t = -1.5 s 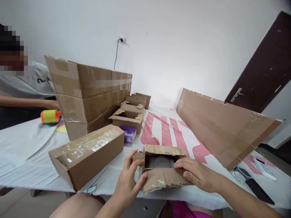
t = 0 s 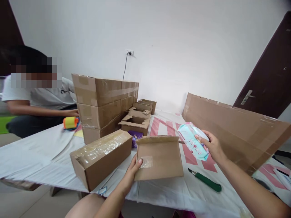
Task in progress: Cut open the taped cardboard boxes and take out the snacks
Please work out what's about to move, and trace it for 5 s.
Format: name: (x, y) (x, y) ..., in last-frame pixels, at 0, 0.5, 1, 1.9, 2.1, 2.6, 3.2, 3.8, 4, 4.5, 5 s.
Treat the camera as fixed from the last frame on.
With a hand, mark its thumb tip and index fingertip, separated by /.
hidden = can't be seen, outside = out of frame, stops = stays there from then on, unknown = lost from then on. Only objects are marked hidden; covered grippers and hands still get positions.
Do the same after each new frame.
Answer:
small cardboard box with torn flaps: (159, 157) (161, 160) (164, 171) (165, 171) (164, 175) (164, 178) (164, 179) (166, 181) (168, 181) (172, 182) (172, 184)
teal and pink wipes pack: (193, 141) (192, 173) (201, 184) stops
left hand: (141, 158)/(141, 150) (141, 157)/(145, 154) (146, 164)/(147, 155) (143, 156)/(143, 149) (158, 146)/(164, 140) (165, 145)/(166, 148) (165, 146)/(164, 151) (166, 150)/(166, 155) (167, 152)/(167, 156) (170, 154)/(170, 159) (170, 156)/(171, 161)
right hand: (199, 136)/(200, 131) (190, 166)/(191, 157) (174, 151)/(170, 147) (171, 163)/(172, 145) (172, 165)/(172, 146) (171, 149)/(169, 148) (171, 148)/(169, 151) (181, 159)/(180, 164) (188, 161)/(187, 167) (196, 164)/(195, 170) (188, 169)/(184, 174)

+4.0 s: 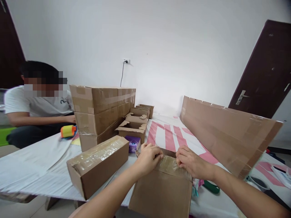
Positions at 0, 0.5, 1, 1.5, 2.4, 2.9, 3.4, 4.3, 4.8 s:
small cardboard box with torn flaps: (162, 183) (166, 184) (166, 186) (167, 186) (167, 187) (168, 184) (158, 171) stops
left hand: (162, 154)/(162, 159) (164, 156)/(164, 161) (165, 159)/(165, 163) (165, 160)/(166, 165) (168, 164)/(166, 166) (168, 165)/(167, 167) (157, 162)/(157, 163) (169, 164)/(168, 167) (170, 168)/(169, 169)
right hand: (182, 163)/(180, 168) (189, 164)/(187, 170) (181, 170)/(177, 175) (187, 172)/(183, 178) (182, 172)/(182, 174) (199, 175)/(196, 179) (209, 167)/(204, 166) (178, 171)/(179, 174) (184, 169)/(181, 174)

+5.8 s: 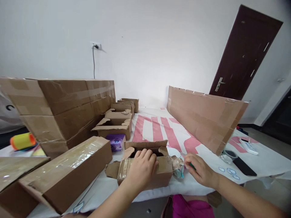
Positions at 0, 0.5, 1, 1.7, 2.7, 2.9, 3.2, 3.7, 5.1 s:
small cardboard box with torn flaps: (145, 166) (144, 166) (142, 165) (140, 164) (140, 165) (142, 164) (143, 165) (143, 164) (137, 148)
teal and pink wipes pack: (177, 165) (177, 165) (177, 165) (177, 165) (177, 165) (177, 165) (177, 165) (177, 165) (185, 162)
strip of clear packing tape: (178, 163) (177, 166) (173, 165) (219, 176) hidden hidden hidden hidden hidden
left hand: (156, 160)/(155, 160) (172, 156)/(168, 162) (167, 155)/(168, 160) (155, 184)/(158, 173) (150, 178)/(152, 169) (152, 180)/(153, 171) (153, 182)/(154, 171) (138, 173)/(128, 165) (173, 170)/(165, 158)
right hand: (188, 165)/(185, 167) (181, 180)/(181, 166) (177, 170)/(178, 174) (218, 174)/(216, 169) unknown

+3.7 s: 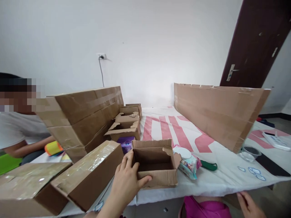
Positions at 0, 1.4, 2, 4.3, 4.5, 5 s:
small cardboard box with torn flaps: (153, 165) (146, 149) (146, 149) (137, 131) (131, 135) (127, 129)
teal and pink wipes pack: (187, 162) (196, 163) (168, 167) (144, 156) stops
left hand: (149, 175)/(139, 167) (184, 171)/(175, 159) (153, 167)/(148, 163) unknown
right hand: (236, 192)/(235, 195) (198, 164)/(190, 147) (178, 168)/(173, 148) (145, 135)/(143, 133) (140, 136)/(138, 135) (132, 131)/(133, 127)

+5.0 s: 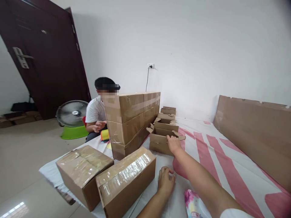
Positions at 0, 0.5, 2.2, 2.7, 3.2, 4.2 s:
long taped cardboard box: (127, 180) (127, 180) (130, 183) outside outside outside
left hand: (172, 178)/(174, 175) (175, 177)/(176, 174) (182, 209)/(193, 206) outside outside outside
right hand: (167, 142)/(168, 138) (169, 145)/(169, 138) (145, 176)/(145, 158) outside outside unknown

